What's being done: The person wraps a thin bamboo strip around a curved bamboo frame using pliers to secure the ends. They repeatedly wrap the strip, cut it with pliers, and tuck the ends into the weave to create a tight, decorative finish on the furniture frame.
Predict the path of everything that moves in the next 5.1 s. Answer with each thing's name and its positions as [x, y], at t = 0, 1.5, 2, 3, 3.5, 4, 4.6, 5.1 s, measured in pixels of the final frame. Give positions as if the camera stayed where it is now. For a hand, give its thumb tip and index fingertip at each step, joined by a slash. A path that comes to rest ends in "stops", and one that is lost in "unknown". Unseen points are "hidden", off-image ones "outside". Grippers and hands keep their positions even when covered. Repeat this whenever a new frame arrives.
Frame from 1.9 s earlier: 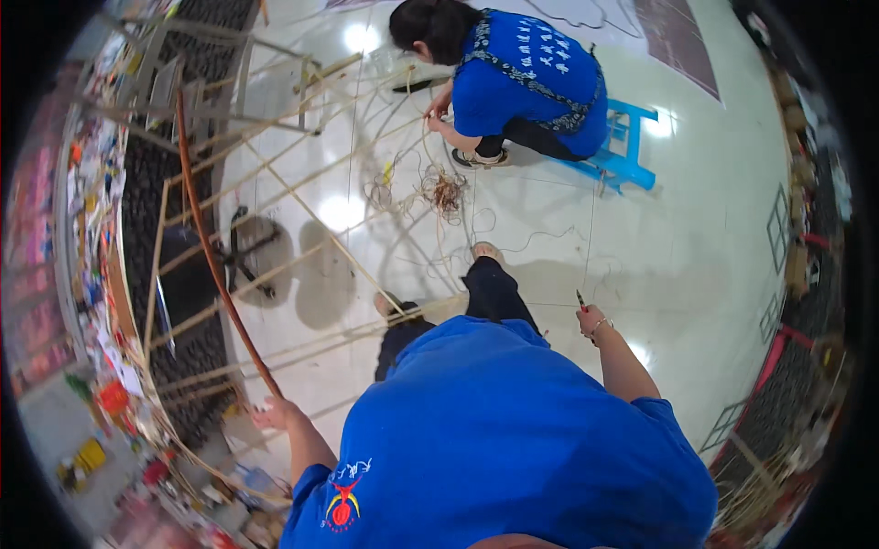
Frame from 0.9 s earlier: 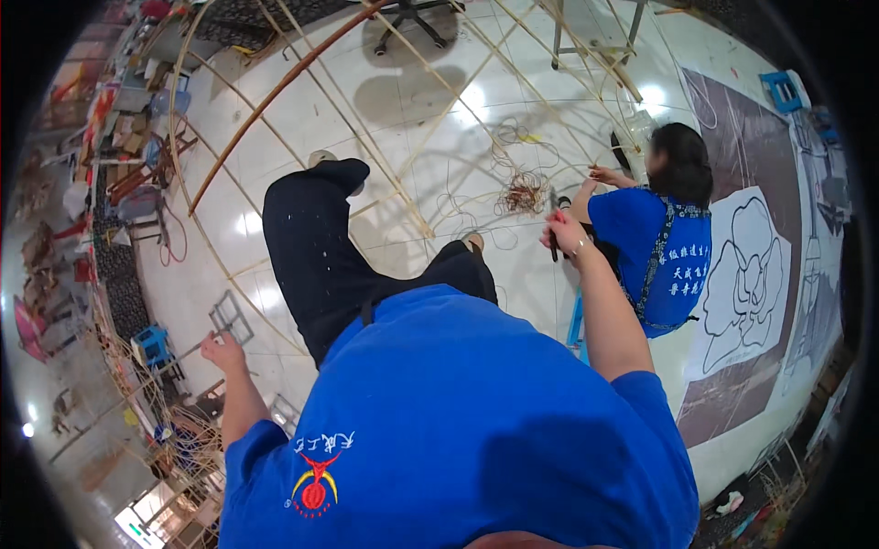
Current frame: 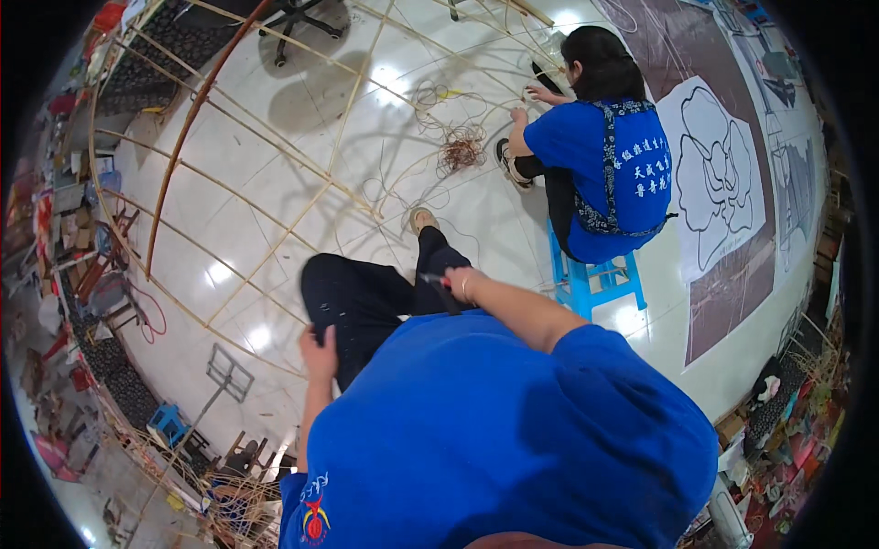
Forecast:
small dark-handled pliers: [439, 285] [537, 330] [535, 319] [505, 346] [490, 264] [444, 239] [349, 284] [280, 313]
left hand: [327, 329]/[312, 326] [484, 413]/[485, 416] [461, 415]/[459, 417] [420, 406]/[413, 407] [389, 414]/[388, 413] [413, 327]/[412, 323] [358, 276]/[367, 280] [289, 312]/[290, 321]
right hand: [448, 287]/[451, 278] [554, 338]/[551, 328] [547, 341]/[544, 322] [515, 363]/[512, 363] [481, 268]/[483, 267] [439, 251]/[444, 246] [439, 227]/[443, 208] [486, 80]/[484, 72]

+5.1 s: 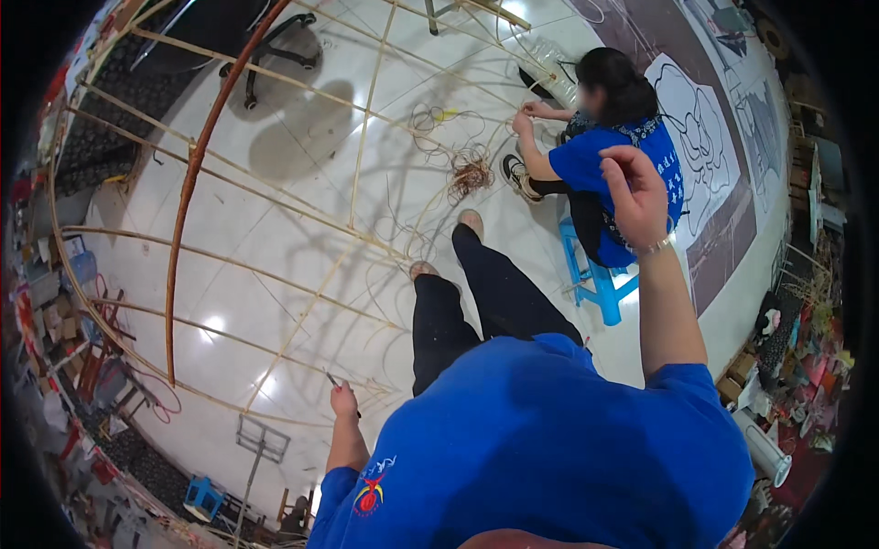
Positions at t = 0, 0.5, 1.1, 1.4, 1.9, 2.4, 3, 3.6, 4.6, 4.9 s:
small dark-handled pliers: [336, 384] [361, 373] [343, 278] hidden hidden hidden [321, 268] [363, 303] [422, 397] [391, 459]
yellow tape roll with small white bottle: hidden hidden hidden hidden hidden hidden hidden outside [530, 235] [513, 301]
left hand: [346, 382]/[349, 390] [373, 371]/[375, 382] [354, 281]/[350, 295] [341, 196]/[340, 212] [315, 149]/[316, 164] [326, 154]/[327, 170] [331, 268]/[326, 287] [374, 305]/[372, 316] [422, 402]/[417, 398] [399, 465]/[396, 466]
right hand: [609, 165]/[603, 153] [728, 445]/[727, 473] unknown

